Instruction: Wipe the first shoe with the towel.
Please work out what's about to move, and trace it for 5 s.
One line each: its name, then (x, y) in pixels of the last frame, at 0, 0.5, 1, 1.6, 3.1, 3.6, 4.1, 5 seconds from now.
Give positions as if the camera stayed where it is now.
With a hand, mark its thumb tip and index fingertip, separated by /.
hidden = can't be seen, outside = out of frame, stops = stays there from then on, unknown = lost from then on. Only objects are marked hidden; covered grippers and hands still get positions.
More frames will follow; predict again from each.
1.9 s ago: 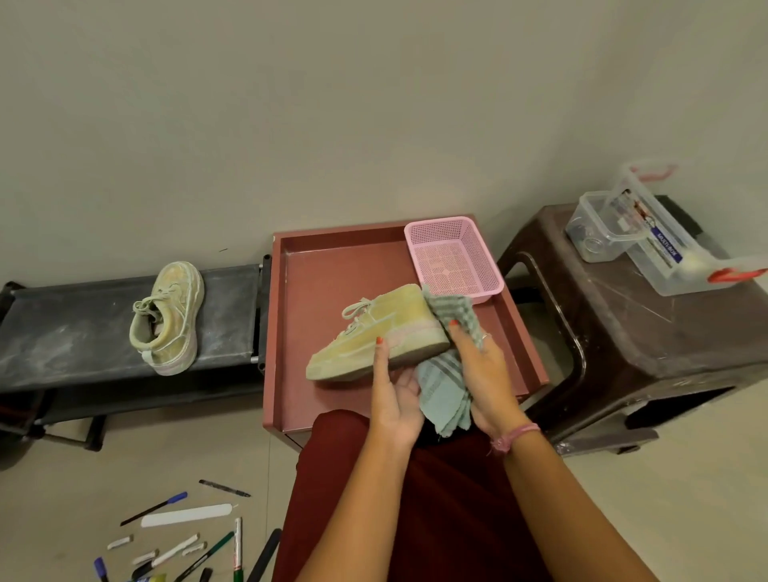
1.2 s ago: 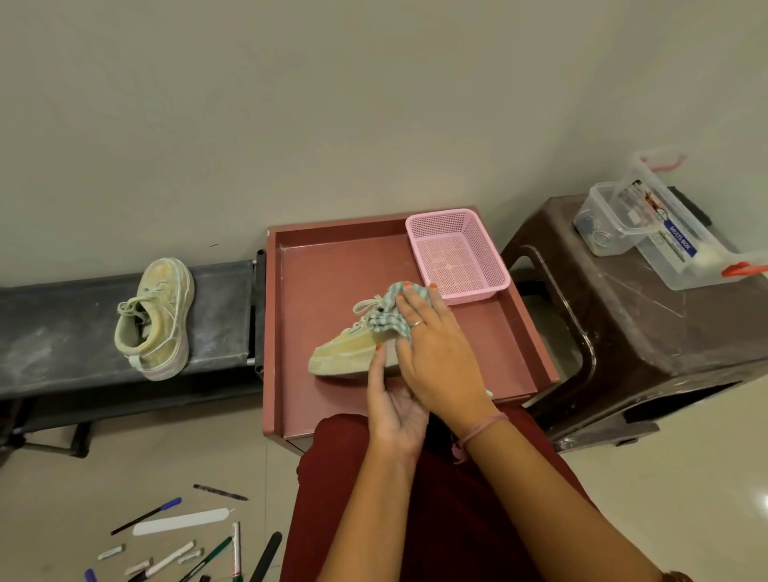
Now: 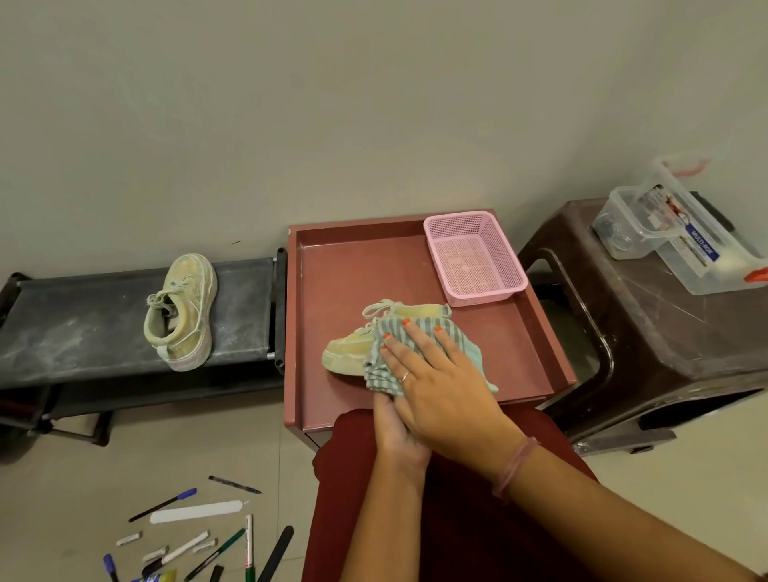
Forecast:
pale yellow sneaker: (382, 340) (388, 339) (387, 346) (384, 341) (377, 338) (372, 319) (348, 345) (354, 333)
green striped towel: (414, 349) (417, 351) (471, 337) (452, 332) (413, 333) (375, 353) (383, 340) (350, 344)
left hand: (399, 361)/(416, 337) (399, 367)/(428, 353) (417, 367)/(443, 364) (406, 363)/(431, 356) (369, 354)/(404, 343) (373, 365)/(386, 342) (368, 363)/(365, 352) (373, 367)/(357, 357)
right hand: (401, 393)/(398, 362) (419, 391)/(414, 356) (399, 350)/(399, 326) (409, 366)/(405, 337) (414, 353)/(399, 328) (377, 383)/(378, 328) (376, 323)/(368, 339) (356, 365)/(343, 326)

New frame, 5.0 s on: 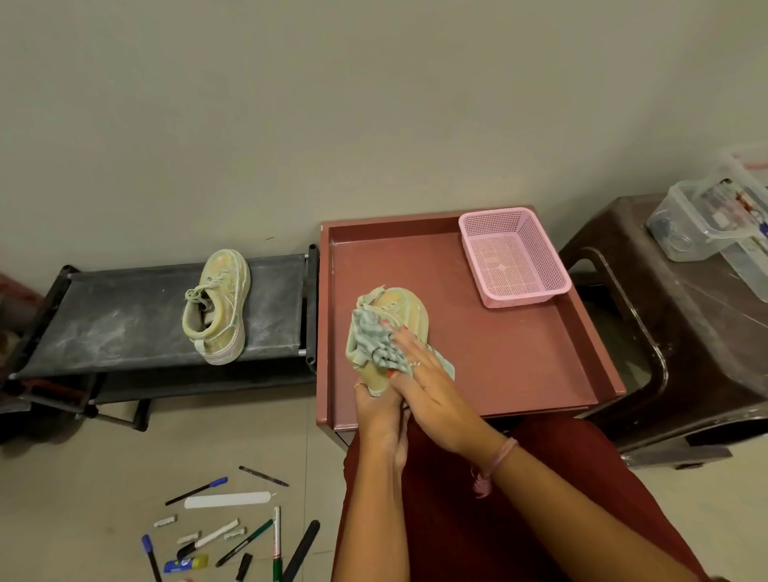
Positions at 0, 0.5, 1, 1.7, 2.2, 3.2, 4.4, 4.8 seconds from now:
pale yellow sneaker: (389, 334) (382, 348) (385, 344) (397, 339) (406, 326) (414, 328) (406, 318) (406, 320)
green striped towel: (386, 346) (409, 313) (432, 327) (422, 309) (461, 304) (421, 275) (435, 336) (432, 280)
left hand: (408, 369)/(392, 358) (405, 365)/(389, 359) (399, 366)/(382, 359) (419, 367)/(383, 350) (423, 368)/(393, 345) (417, 360)/(388, 328) (421, 359)/(393, 348) (420, 363)/(396, 349)
right hand: (392, 368)/(379, 327) (408, 330)/(404, 309) (426, 297)/(421, 313) (414, 298)/(406, 295) (455, 275)/(454, 294) (425, 272)/(411, 267) (418, 345)/(410, 360) (424, 273)/(414, 288)

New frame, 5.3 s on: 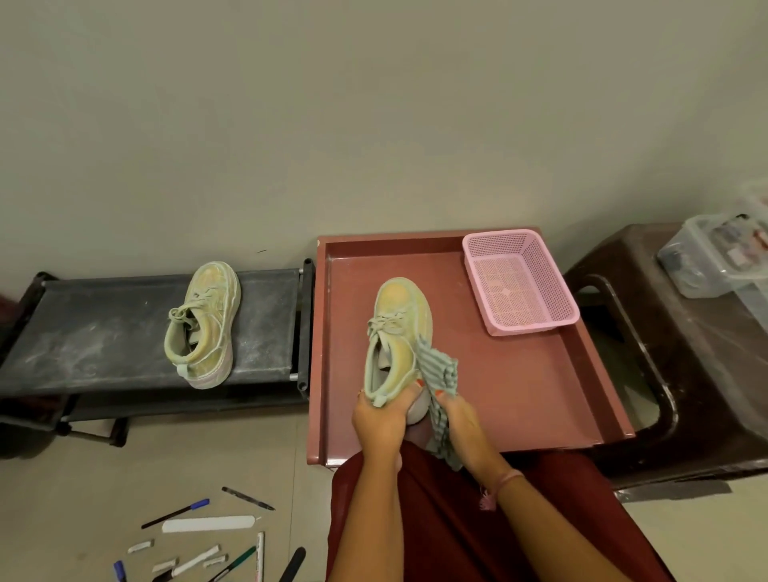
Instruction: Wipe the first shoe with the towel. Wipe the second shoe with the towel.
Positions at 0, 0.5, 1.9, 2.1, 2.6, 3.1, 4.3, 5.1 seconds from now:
pale yellow sneaker: (398, 344) (312, 311) (263, 311) (264, 312) (265, 321) stops
pale yellow sneaker: (203, 324) (203, 324) (203, 324) (203, 324) (203, 324) (203, 324) (443, 371) (471, 340)
green striped towel: (440, 390) (442, 375) (405, 377) (406, 376) (413, 371) (412, 379) (536, 362) (528, 341)
left hand: (420, 385)/(393, 378) (337, 364)/(302, 354) (280, 345)/(248, 338) (288, 349)/(239, 338) (190, 405)/(173, 341) (210, 399)/(186, 361) (464, 442)/(442, 334) (525, 401)/(457, 297)
right hand: (437, 391)/(420, 393) (463, 347)/(431, 343) (420, 350)/(397, 347) (421, 348)/(398, 347) (433, 344)/(409, 340) (433, 351)/(407, 349) (546, 345)/(517, 334) (516, 335)/(491, 341)

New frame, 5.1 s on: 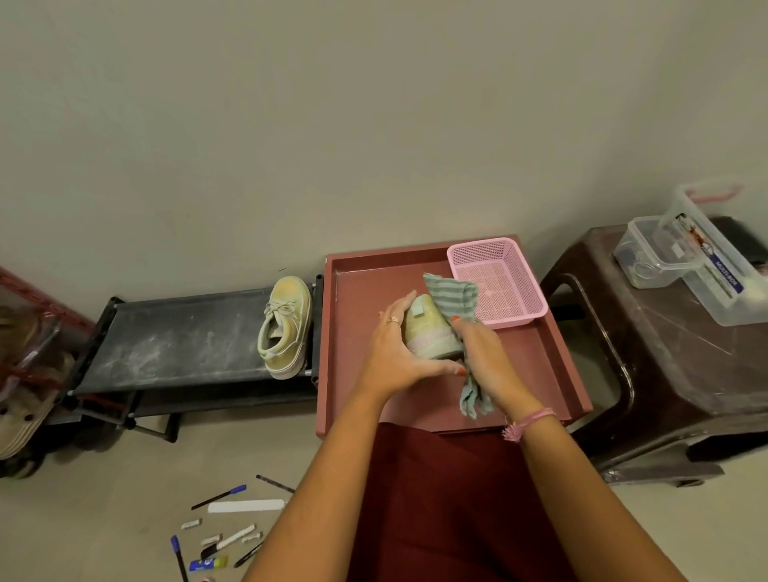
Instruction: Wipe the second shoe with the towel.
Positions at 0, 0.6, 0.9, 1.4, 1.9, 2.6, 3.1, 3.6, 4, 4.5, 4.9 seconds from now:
pale yellow sneaker: (431, 329) (445, 330) (443, 327) (440, 325) (431, 327) (424, 338) (408, 343) (375, 357) (365, 365) stops
green striped towel: (461, 324) (472, 321) (457, 340) (461, 347) (469, 337) (453, 328) (434, 330) (414, 349) (423, 357) (403, 353) (385, 354)
left hand: (463, 370)/(418, 297) (480, 376)/(438, 299) (464, 361)/(444, 304) (461, 355)/(433, 307) (461, 372)/(420, 303) (446, 388)/(413, 318) (425, 385)/(389, 319) (391, 389)/(349, 317) (369, 400)/(331, 333) (364, 411)/(341, 342) (372, 412)/(342, 341)
right hand: (453, 320)/(433, 325) (471, 320)/(458, 337) (454, 360)/(430, 328) (453, 373)/(436, 337) (464, 339)/(446, 346) (442, 330)/(431, 342) (424, 333)/(407, 348) (413, 354)/(403, 367) (416, 370)/(408, 358) (402, 368)/(398, 341) (367, 370)/(365, 341)

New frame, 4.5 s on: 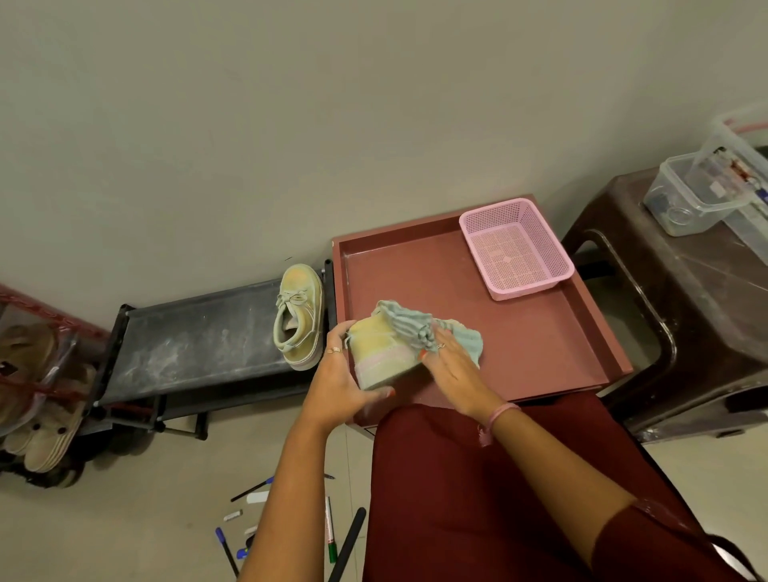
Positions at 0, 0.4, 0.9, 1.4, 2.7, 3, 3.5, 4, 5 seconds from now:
pale yellow sneaker: (391, 347) (392, 352) (397, 353) (401, 348) (398, 349) (393, 356) (397, 357) (403, 369) (405, 353)
green striped towel: (427, 332) (409, 335) (420, 334) (466, 321) (400, 361) (429, 315) (420, 331) (453, 319) (447, 332)
left hand: (393, 396)/(361, 328) (402, 396)/(362, 326) (406, 393)/(374, 328) (407, 393)/(367, 326) (404, 403)/(363, 355) (408, 402)/(358, 349) (400, 407)/(361, 349) (390, 406)/(365, 356) (391, 387)/(360, 342)
right hand: (428, 348)/(421, 320) (392, 354)/(386, 324) (402, 347)/(390, 320) (448, 332)/(437, 326) (413, 384)/(399, 349) (439, 333)/(439, 309) (425, 349)/(424, 323) (446, 327)/(441, 332) (437, 351)/(440, 329)

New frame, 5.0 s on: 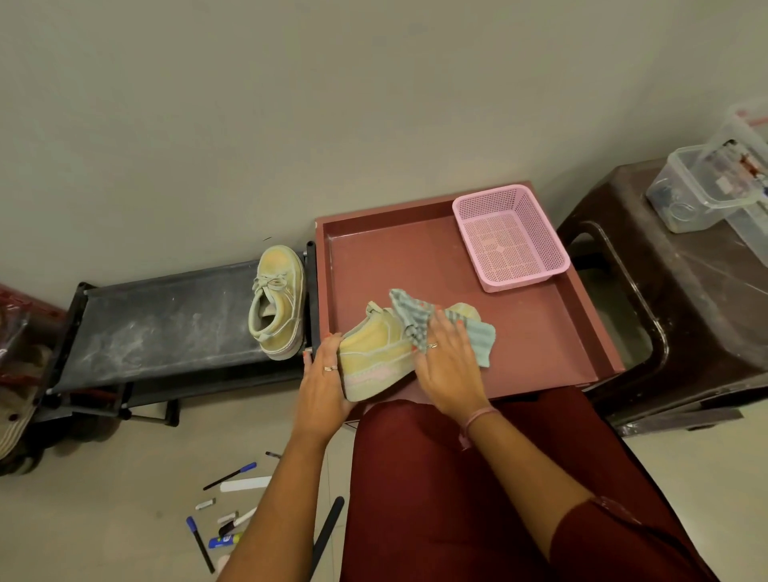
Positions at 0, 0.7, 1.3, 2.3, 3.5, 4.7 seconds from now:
pale yellow sneaker: (391, 347) (397, 345) (406, 334) (398, 340) (404, 338) (407, 343)
green striped towel: (437, 326) (470, 302) (479, 341) (456, 349) (461, 357) (439, 327)
left hand: (375, 383)/(343, 334) (374, 382)/(343, 333) (395, 357)/(360, 302) (406, 343)/(372, 318) (400, 330)/(383, 313) (399, 335)/(379, 316)
right hand: (426, 347)/(430, 323) (465, 313)/(452, 313) (478, 338)/(459, 339) (463, 378)/(442, 364) (468, 377)/(439, 347) (446, 336)/(422, 319)

